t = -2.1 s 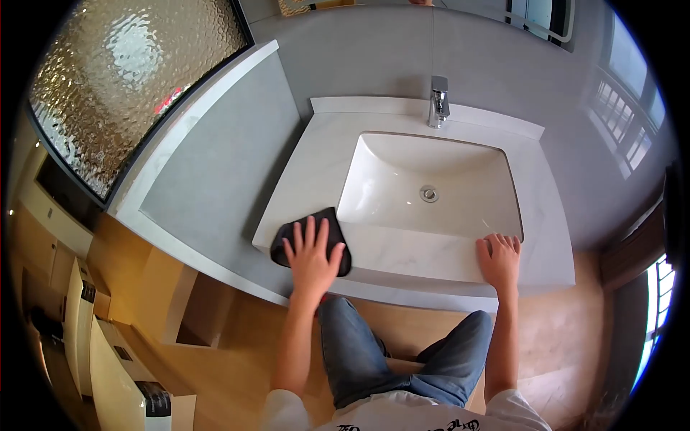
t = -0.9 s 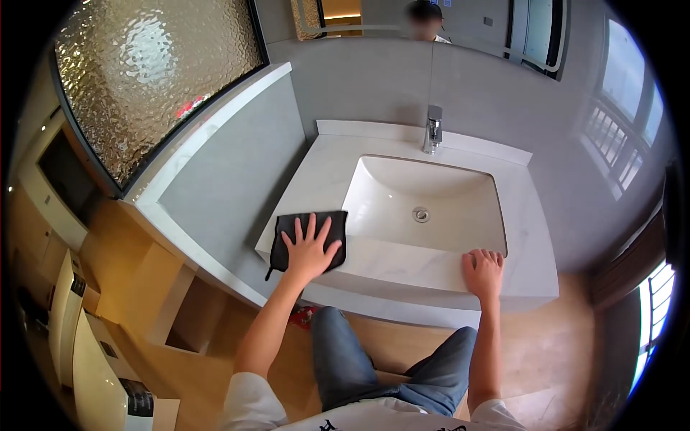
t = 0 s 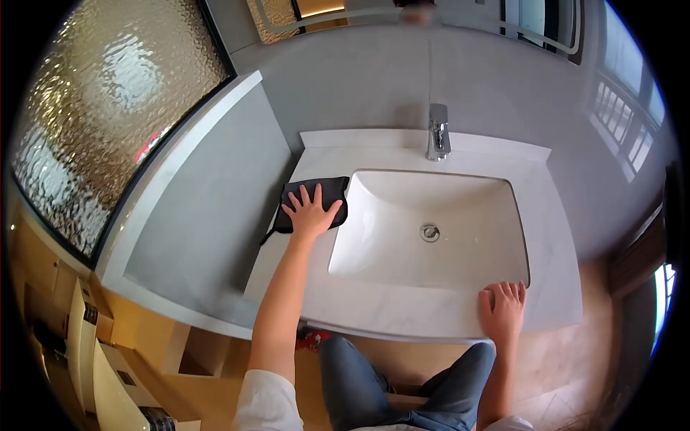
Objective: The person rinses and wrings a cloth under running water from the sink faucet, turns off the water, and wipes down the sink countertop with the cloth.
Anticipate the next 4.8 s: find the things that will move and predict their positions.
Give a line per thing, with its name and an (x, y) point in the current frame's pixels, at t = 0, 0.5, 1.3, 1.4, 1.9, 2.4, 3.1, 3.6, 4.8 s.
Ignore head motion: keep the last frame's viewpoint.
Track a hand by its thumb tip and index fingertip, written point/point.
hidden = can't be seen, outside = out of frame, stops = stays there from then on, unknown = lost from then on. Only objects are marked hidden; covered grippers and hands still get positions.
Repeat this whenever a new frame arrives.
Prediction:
black cloth: (312, 205) (322, 162) (412, 168) (421, 172) (453, 168) (515, 184) (542, 257) (540, 230) (560, 248)
left hand: (339, 203)/(316, 186) (342, 154)/(321, 147) (429, 163)/(422, 161) (437, 167)/(429, 166) (468, 167)/(465, 157) (531, 173)/(524, 176) (557, 280)/(557, 246) (561, 248)/(550, 215) (580, 277)/(575, 262)
right hand: (486, 293)/(490, 292) (483, 294)/(488, 293) (514, 304)/(519, 290) (538, 296)/(542, 284) (566, 288)/(573, 274) (562, 284)/(572, 270) (563, 284)/(577, 272) (564, 289)/(579, 270) (582, 283)/(591, 273)

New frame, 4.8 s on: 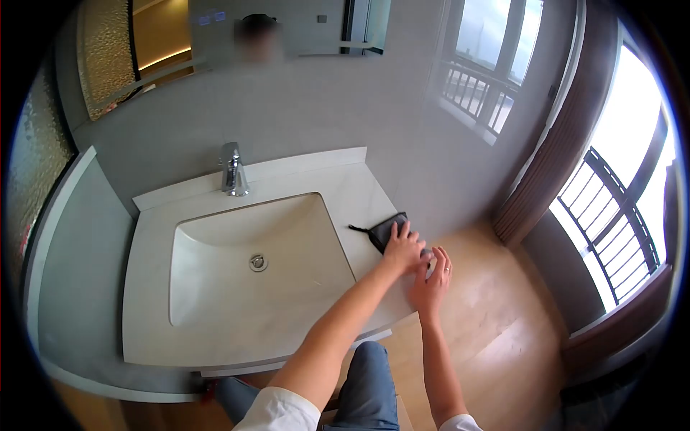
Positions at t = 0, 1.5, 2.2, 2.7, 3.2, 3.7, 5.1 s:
black cloth: (395, 237) (156, 313) (264, 339) (342, 315) (232, 347) (167, 346) (160, 351)
left hand: (428, 256)/(419, 243) (173, 306)/(150, 290) (301, 342)/(269, 314) (375, 312)/(354, 285) (255, 348)/(237, 324) (180, 340)/(161, 318) (169, 346)/(150, 331)
right hand: (425, 262)/(435, 250) (373, 270)/(384, 254) (375, 271)/(385, 254) (378, 270)/(384, 254) (380, 271)/(383, 254) (255, 341)/(253, 312) (181, 339)/(193, 310)

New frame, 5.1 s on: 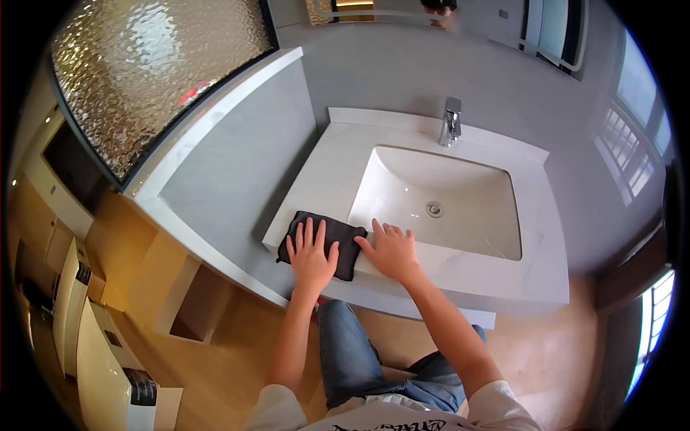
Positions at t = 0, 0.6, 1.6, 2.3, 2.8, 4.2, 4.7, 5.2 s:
black cloth: (321, 245) (319, 236) (329, 195) (328, 205) (326, 213) (328, 185) (349, 140) (344, 162)
left hand: (334, 244)/(322, 223) (336, 230)/(325, 207) (343, 186)/(329, 171) unknown
right hand: (359, 241)/(378, 221) (363, 238)/(379, 217) (368, 233)/(379, 201) (373, 232)/(382, 198) (405, 227)/(423, 192) (368, 241)/(372, 230) (368, 242)/(372, 229) (367, 240)/(373, 236)

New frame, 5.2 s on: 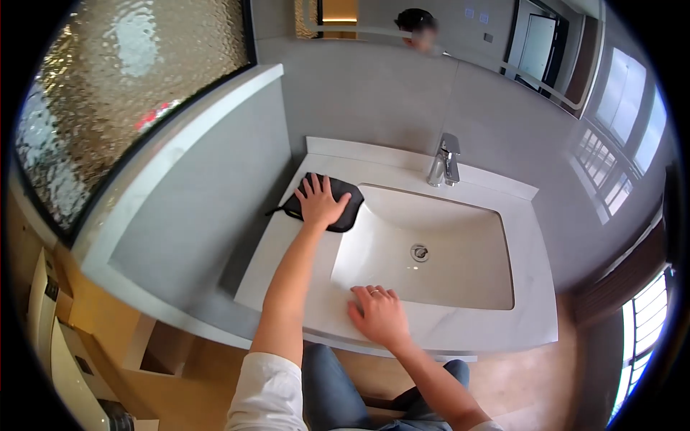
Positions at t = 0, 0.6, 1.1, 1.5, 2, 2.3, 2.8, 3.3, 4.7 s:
black cloth: (323, 203) (311, 295) (399, 323) (448, 333) (536, 315) (513, 324) (524, 271) (517, 208) (515, 317)
left hand: (347, 196)/(323, 176) (340, 292)/(320, 262) (423, 326)/(413, 298) (433, 315)/(437, 295) (442, 330)/(439, 312) (480, 322)/(471, 305) stops
right hand: (355, 303)/(361, 297) (374, 297)/(376, 281) (429, 336)/(429, 320) (441, 338)/(455, 315) (540, 322)/(549, 305) (508, 334)/(518, 312) (514, 270)/(528, 253) (514, 202)/(532, 200) (505, 321)/(521, 294)

